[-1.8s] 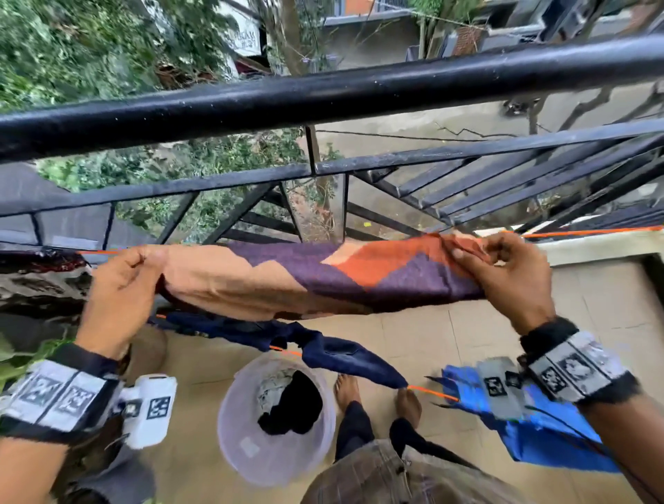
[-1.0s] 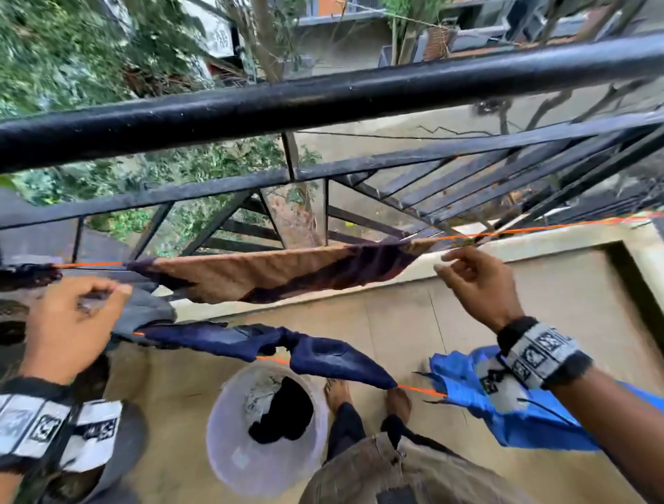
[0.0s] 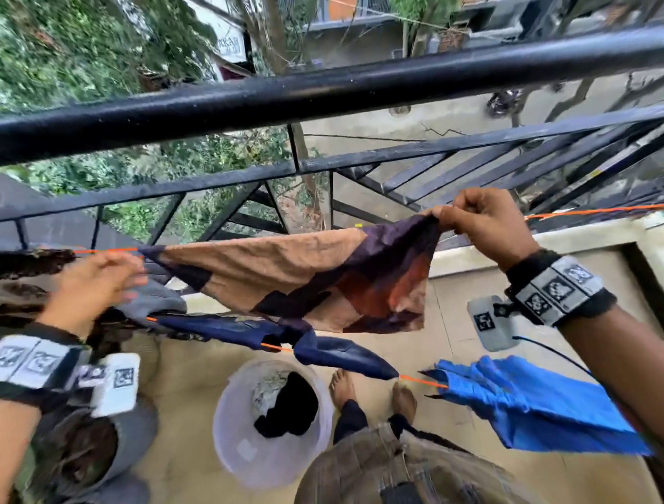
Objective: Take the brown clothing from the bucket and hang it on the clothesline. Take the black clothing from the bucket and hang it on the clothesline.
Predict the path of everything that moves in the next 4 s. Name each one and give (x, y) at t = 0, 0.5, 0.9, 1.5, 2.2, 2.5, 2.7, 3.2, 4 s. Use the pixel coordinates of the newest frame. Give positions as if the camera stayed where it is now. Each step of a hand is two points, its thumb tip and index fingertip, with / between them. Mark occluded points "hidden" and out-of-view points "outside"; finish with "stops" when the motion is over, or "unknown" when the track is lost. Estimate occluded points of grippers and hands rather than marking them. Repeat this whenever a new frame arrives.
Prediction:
tan, purple and orange patterned cloth: (306, 275) (296, 251) (290, 264) (272, 253) (239, 266) (250, 261) (258, 262) (272, 281) (272, 281)
left hand: (137, 261)/(138, 262) (162, 267)/(166, 273) (109, 216)/(107, 235) (117, 258)/(119, 253) (57, 261)/(67, 253) (77, 256)/(90, 245) (86, 264)/(96, 244) (188, 385)/(189, 368) outside
right hand: (437, 211)/(457, 223) (445, 193)/(455, 201) (425, 188)/(439, 197) (391, 233)/(388, 231) (353, 241)/(346, 234) (370, 239)/(362, 231) (381, 243)/(375, 235) (353, 321)/(351, 317) (283, 484)/(281, 494)

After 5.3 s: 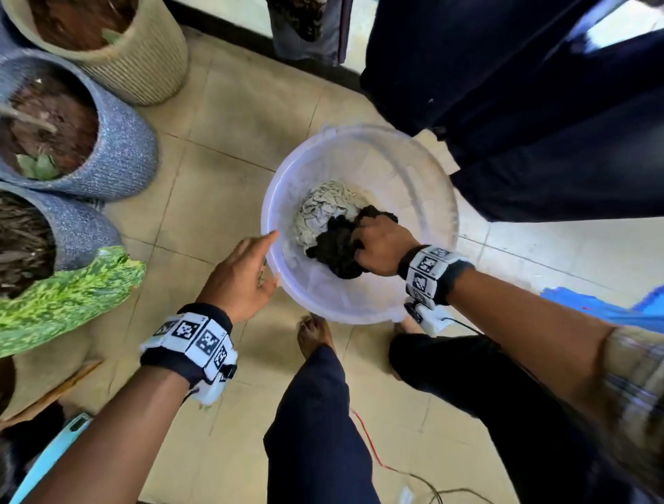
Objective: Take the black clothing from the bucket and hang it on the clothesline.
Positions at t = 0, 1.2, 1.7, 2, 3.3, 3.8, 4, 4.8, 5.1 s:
dark brown shirt: (348, 243) (455, 199) (382, 188) (377, 206) (380, 241) (367, 268) (371, 251) (396, 207) (388, 194)
left hand: (275, 281)/(277, 231) (502, 101)/(397, 163) unknown
right hand: (354, 251)/(361, 252) (629, 164)/(651, 85) (376, 282)/(374, 257) (435, 272)/(428, 289) (456, 217)/(454, 205) (404, 335)/(389, 322) (454, 277)/(448, 304) (512, 115)/(535, 148) (477, 109)/(543, 107)

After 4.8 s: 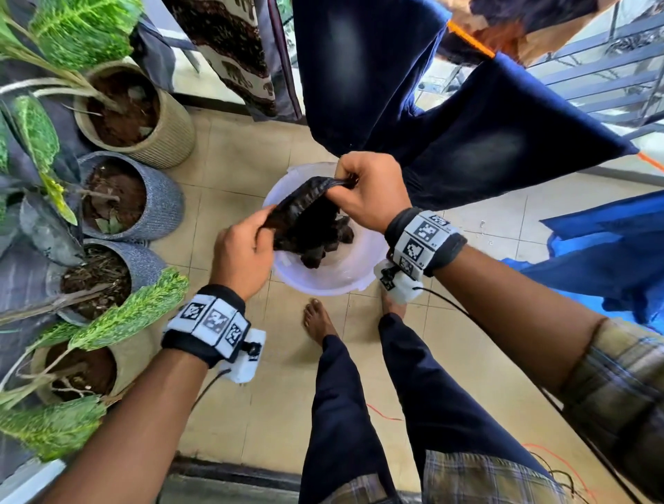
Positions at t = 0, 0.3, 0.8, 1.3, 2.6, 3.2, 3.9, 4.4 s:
dark brown shirt: (307, 220) (299, 215) (300, 213) (320, 216) (324, 233) (317, 234) (312, 222) (302, 273)
left hand: (265, 228)/(277, 207) (254, 199)/(262, 197) (237, 219)/(264, 195) (290, 222)/(287, 208) (319, 236)/(322, 234) (302, 222)/(315, 222) (283, 242)/(286, 247) (283, 310)/(280, 319)
right hand: (329, 182)/(344, 191) (325, 176)/(343, 176) (336, 201)/(343, 200) (344, 205)/(320, 205) (327, 229)/(330, 243) (333, 218)/(334, 229) (350, 214)/(348, 181) (311, 255)/(290, 246)

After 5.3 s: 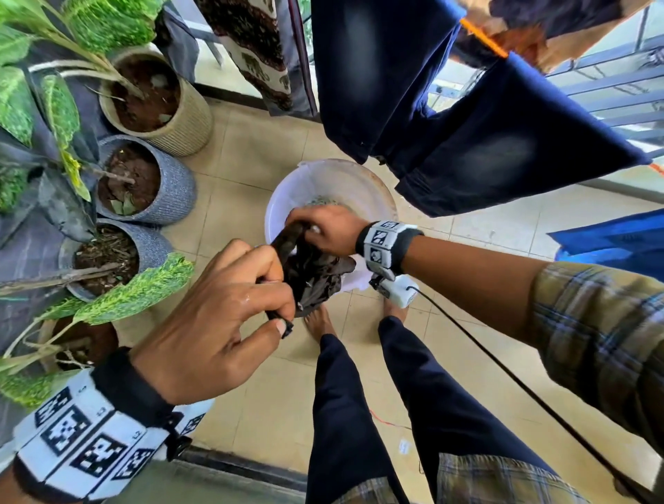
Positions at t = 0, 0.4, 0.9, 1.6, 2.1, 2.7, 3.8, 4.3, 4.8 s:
dark brown shirt: (309, 270) (321, 216) (324, 228) (288, 245) (274, 198) (308, 224) (324, 240) (315, 244) (308, 259)
left hand: (285, 322)/(282, 330) (227, 279)/(233, 291) (270, 204)/(272, 189) (300, 194)/(277, 228) (245, 128)/(264, 165) (270, 232)/(267, 190) (324, 229)/(326, 239) (316, 234)/(321, 238) (308, 239)/(321, 240)
right hand: (303, 233)/(289, 230) (324, 156)/(314, 159) (309, 152)/(294, 153) (344, 251)/(351, 259) (305, 224)/(301, 224) (335, 224)/(344, 216) (334, 223)/(340, 237) (325, 229)/(325, 234) (321, 238)/(318, 237)

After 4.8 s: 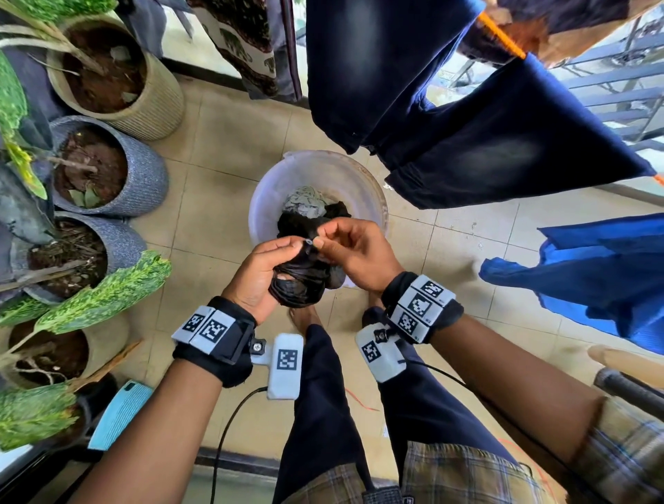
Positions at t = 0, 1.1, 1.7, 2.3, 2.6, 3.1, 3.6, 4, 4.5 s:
dark brown shirt: (306, 268) (338, 218) (351, 206) (328, 229) stops
left hand: (307, 248)/(320, 248) (332, 255)/(317, 228) (357, 249)/(341, 240) (325, 258)/(321, 272) (323, 254)/(315, 271) (322, 264)/(310, 278) (326, 259)/(327, 264) (328, 265)/(329, 272) (318, 270)/(321, 281)
right hand: (319, 244)/(316, 243) (364, 175)/(356, 182) (383, 176)/(357, 181) (357, 223)/(354, 227) (326, 245)/(328, 259) (324, 251)/(327, 262) (337, 251)/(334, 256) (339, 257)/(335, 261) (329, 265)/(325, 272)

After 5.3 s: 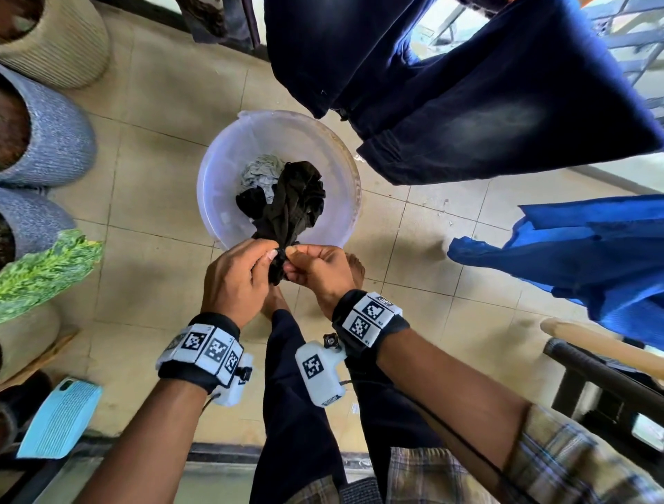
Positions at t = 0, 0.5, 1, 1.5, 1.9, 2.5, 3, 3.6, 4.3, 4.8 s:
dark brown shirt: (290, 208) (288, 207) (287, 208) (289, 212) (288, 227) (292, 241) (266, 261) (265, 255) (388, 280) (273, 383)
left hand: (267, 252)/(274, 248) (279, 255)/(279, 248) (278, 252)/(282, 255) (280, 256)/(289, 262) (250, 265)/(249, 276) (210, 293)/(188, 284) (211, 303)/(217, 295) (186, 336)/(187, 342) (260, 131)/(311, 69) unknown
right hand: (289, 251)/(284, 260) (290, 250)/(287, 254) (291, 250)/(288, 256) (295, 255)/(292, 257) (350, 234)/(347, 236) (370, 275)/(366, 267) (258, 238)/(239, 233) (274, 173)/(268, 169) (357, 158)/(399, 123) (414, 157)/(413, 148)

